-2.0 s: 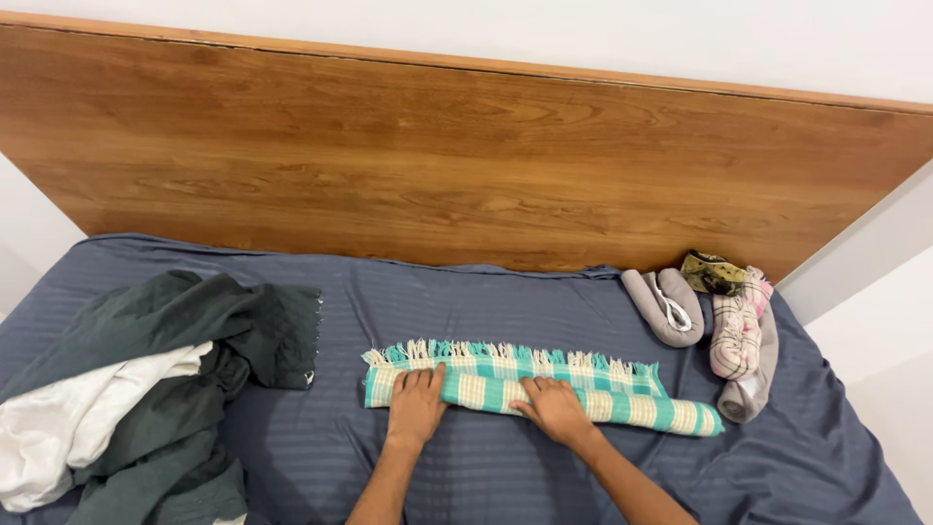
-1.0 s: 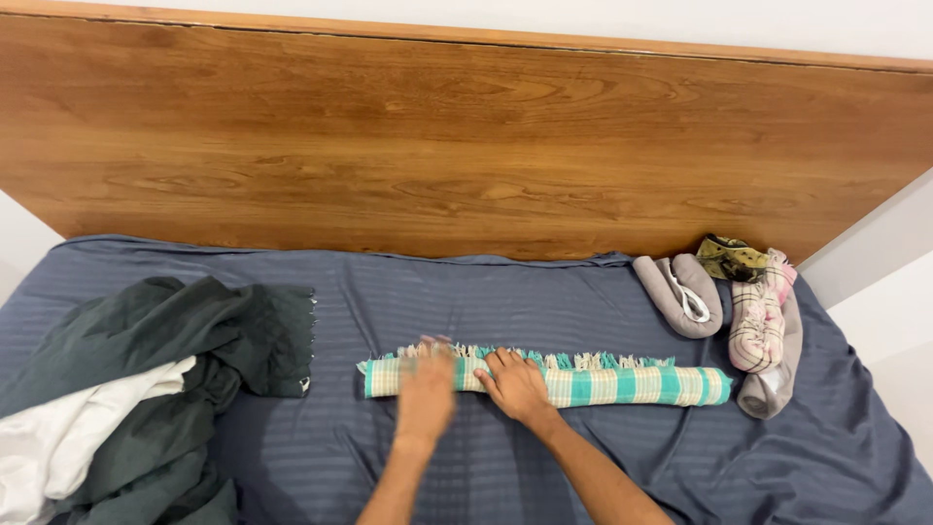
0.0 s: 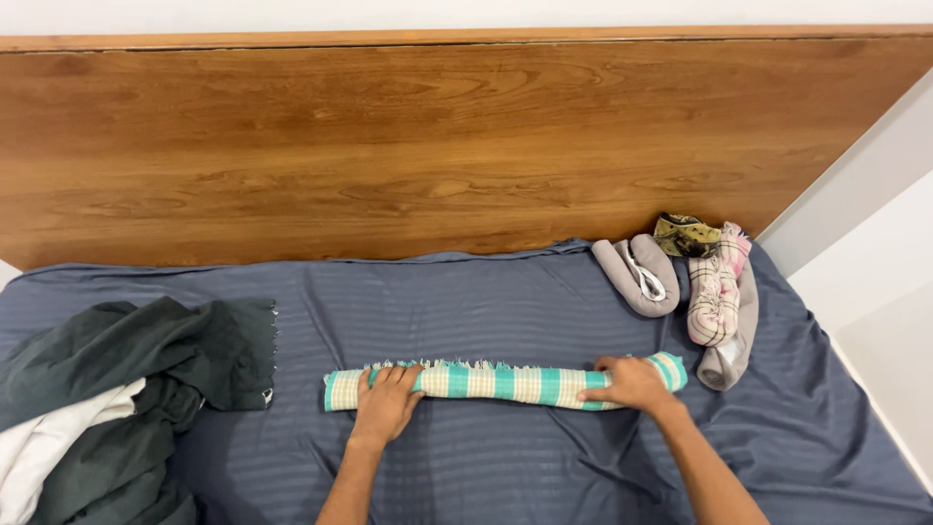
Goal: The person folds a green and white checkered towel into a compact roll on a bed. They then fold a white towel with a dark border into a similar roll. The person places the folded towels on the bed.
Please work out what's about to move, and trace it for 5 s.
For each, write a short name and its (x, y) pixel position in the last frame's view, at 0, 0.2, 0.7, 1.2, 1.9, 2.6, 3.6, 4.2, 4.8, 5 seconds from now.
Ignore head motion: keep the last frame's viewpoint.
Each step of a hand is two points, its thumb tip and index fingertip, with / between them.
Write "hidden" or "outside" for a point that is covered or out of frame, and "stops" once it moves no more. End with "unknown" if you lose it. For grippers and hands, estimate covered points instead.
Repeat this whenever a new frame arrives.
green and white checkered towel: (504, 384) (515, 387) (517, 376) (515, 405) (510, 402) (508, 401) (509, 413) (512, 403) (510, 396) (509, 395)
left hand: (421, 393)/(419, 367) (423, 391)/(418, 366) (432, 395)/(420, 358) (407, 452)/(400, 417) (400, 417)/(397, 384) (396, 414)/(392, 380) (418, 442)/(402, 410) (425, 431)/(411, 402) (429, 420)/(413, 389) (434, 423)/(417, 385)
right hand: (577, 397)/(597, 374) (590, 394)/(614, 380) (556, 398)/(556, 362) (587, 421)/(584, 383) (555, 435)/(545, 376) (549, 417)/(566, 384) (545, 429)/(547, 393) (536, 413)/(542, 386) (538, 405)/(548, 379) (534, 401)/(545, 373)

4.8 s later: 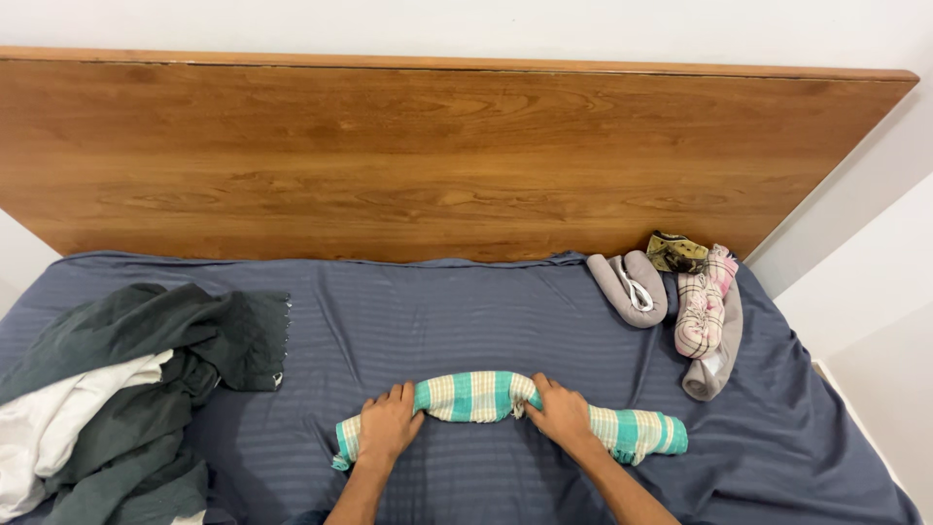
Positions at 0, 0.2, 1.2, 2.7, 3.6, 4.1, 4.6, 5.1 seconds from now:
green and white checkered towel: (499, 394) (497, 393) (492, 372) (425, 370) (417, 358) (355, 406) (351, 375) (333, 304)
left hand: (421, 414)/(408, 384) (426, 417)/(412, 380) (429, 407)/(417, 374) (435, 396)/(397, 356) outside/(242, 494) (191, 505)/(173, 469) (181, 490)/(163, 460) (185, 518)/(163, 489)
right hand: (525, 404)/(535, 380) (521, 400)/(533, 374) (520, 402)/(541, 372) (430, 359)/(443, 337) (398, 366)/(437, 319) (348, 422)/(372, 358) (344, 393)/(364, 326) (327, 320)/(335, 244)

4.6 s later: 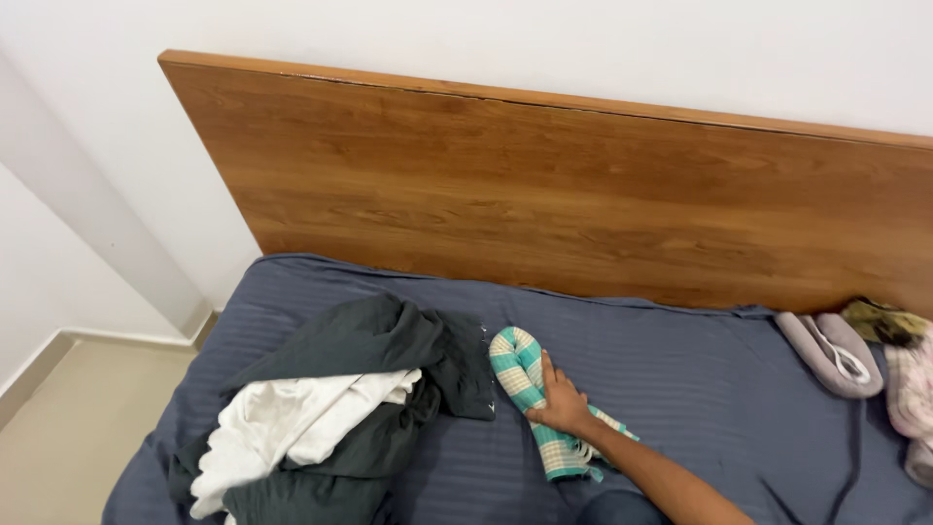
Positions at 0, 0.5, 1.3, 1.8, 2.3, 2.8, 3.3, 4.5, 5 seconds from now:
green and white checkered towel: (536, 397) (556, 327) (574, 403) (563, 382) (559, 385) (565, 381) stops
left hand: (382, 489)/(365, 457) (391, 519)/(369, 486) (574, 449)/(544, 421) (564, 422)/(531, 409) (571, 433)/(528, 406) (576, 431)/(529, 400) (556, 419)/(531, 390) (572, 443)/(557, 405) (551, 432)/(552, 401)
right hand: (530, 414)/(548, 349) (550, 342)/(565, 269) (596, 455)/(613, 410) (573, 425)/(590, 379) (677, 464)/(661, 416) (677, 452)/(675, 437) (572, 428)/(597, 385) (585, 442)/(568, 397) (599, 423)/(572, 398)

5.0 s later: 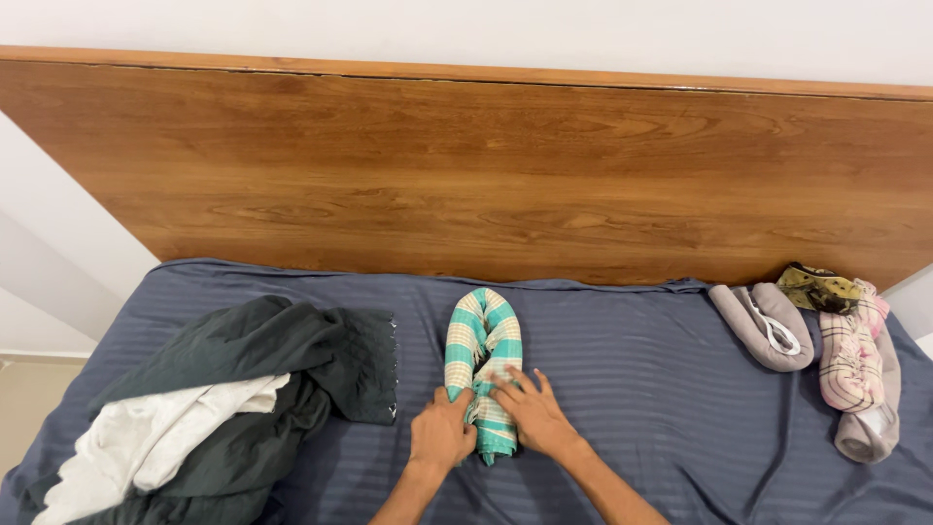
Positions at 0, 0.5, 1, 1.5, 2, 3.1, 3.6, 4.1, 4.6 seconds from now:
green and white checkered towel: (483, 369) (487, 363) (486, 369) (480, 374) (487, 407) (517, 413) (515, 410) (486, 400) (485, 411)
left hand: (467, 429)/(470, 396) (494, 444)/(477, 400) (485, 437)/(475, 400) (479, 437)/(450, 364) (465, 473)/(459, 390) (482, 449)/(488, 389) (479, 450)/(474, 388) (454, 443)/(447, 387) (469, 422)/(456, 386)
right hand: (520, 417)/(491, 392) (496, 421)/(481, 395) (505, 420)/(483, 400) (496, 433)/(466, 385) (525, 415)/(517, 388) (616, 401)/(663, 350) (535, 444)/(535, 367) (524, 422)/(523, 385) (526, 418)/(519, 376)

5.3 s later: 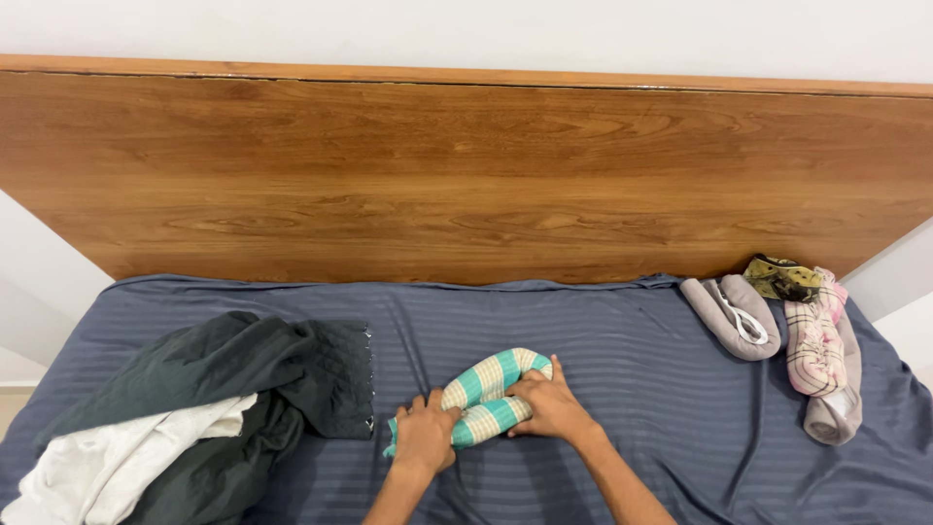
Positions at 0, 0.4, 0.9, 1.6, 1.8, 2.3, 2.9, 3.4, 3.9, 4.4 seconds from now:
green and white checkered towel: (475, 404) (471, 405) (476, 391) (465, 418) (464, 413) (465, 406) (474, 390) (458, 385) (466, 396) (469, 406)
left hand: (443, 444)/(458, 414) (444, 446)/(467, 407) (462, 428)/(439, 378) (464, 448)/(443, 399) (459, 444)/(441, 400) (454, 438)/(436, 390) (465, 415)/(438, 378) (449, 413)/(414, 383) (425, 429)/(431, 381) (445, 443)/(449, 376)
right hand: (509, 438)/(508, 399) (510, 427)/(494, 349) (500, 404)/(514, 364) (480, 436)/(480, 389) (479, 429)/(477, 380) (485, 417)/(488, 371) (486, 405)/(507, 366) (479, 402)/(489, 367) (509, 415)/(501, 358) (487, 417)/(480, 370)

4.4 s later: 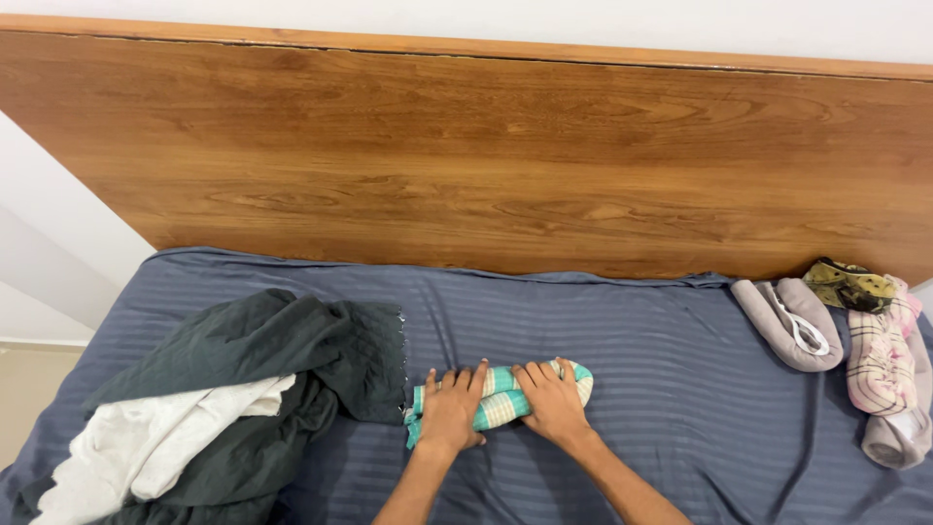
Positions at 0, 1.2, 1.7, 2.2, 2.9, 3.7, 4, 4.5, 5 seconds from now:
green and white checkered towel: (497, 398) (504, 403) (504, 401) (505, 402) (607, 348) (823, 328) (826, 332) (835, 329) (835, 329)
left hand: (470, 434)/(478, 367) (476, 430)/(480, 381) (461, 410)/(470, 373) (461, 412)/(463, 375) (489, 392)/(468, 350) (570, 447)/(605, 358) (567, 443)/(606, 359) (579, 444)/(562, 383) (349, 381)/(345, 374)
right hand: (515, 411)/(510, 363) (501, 427)/(511, 378) (517, 430)/(513, 374) (531, 438)/(531, 376) (590, 374)/(618, 328) (766, 341)/(812, 312) (760, 341)/(816, 316) (624, 387)/(668, 349) (524, 444)/(522, 418)

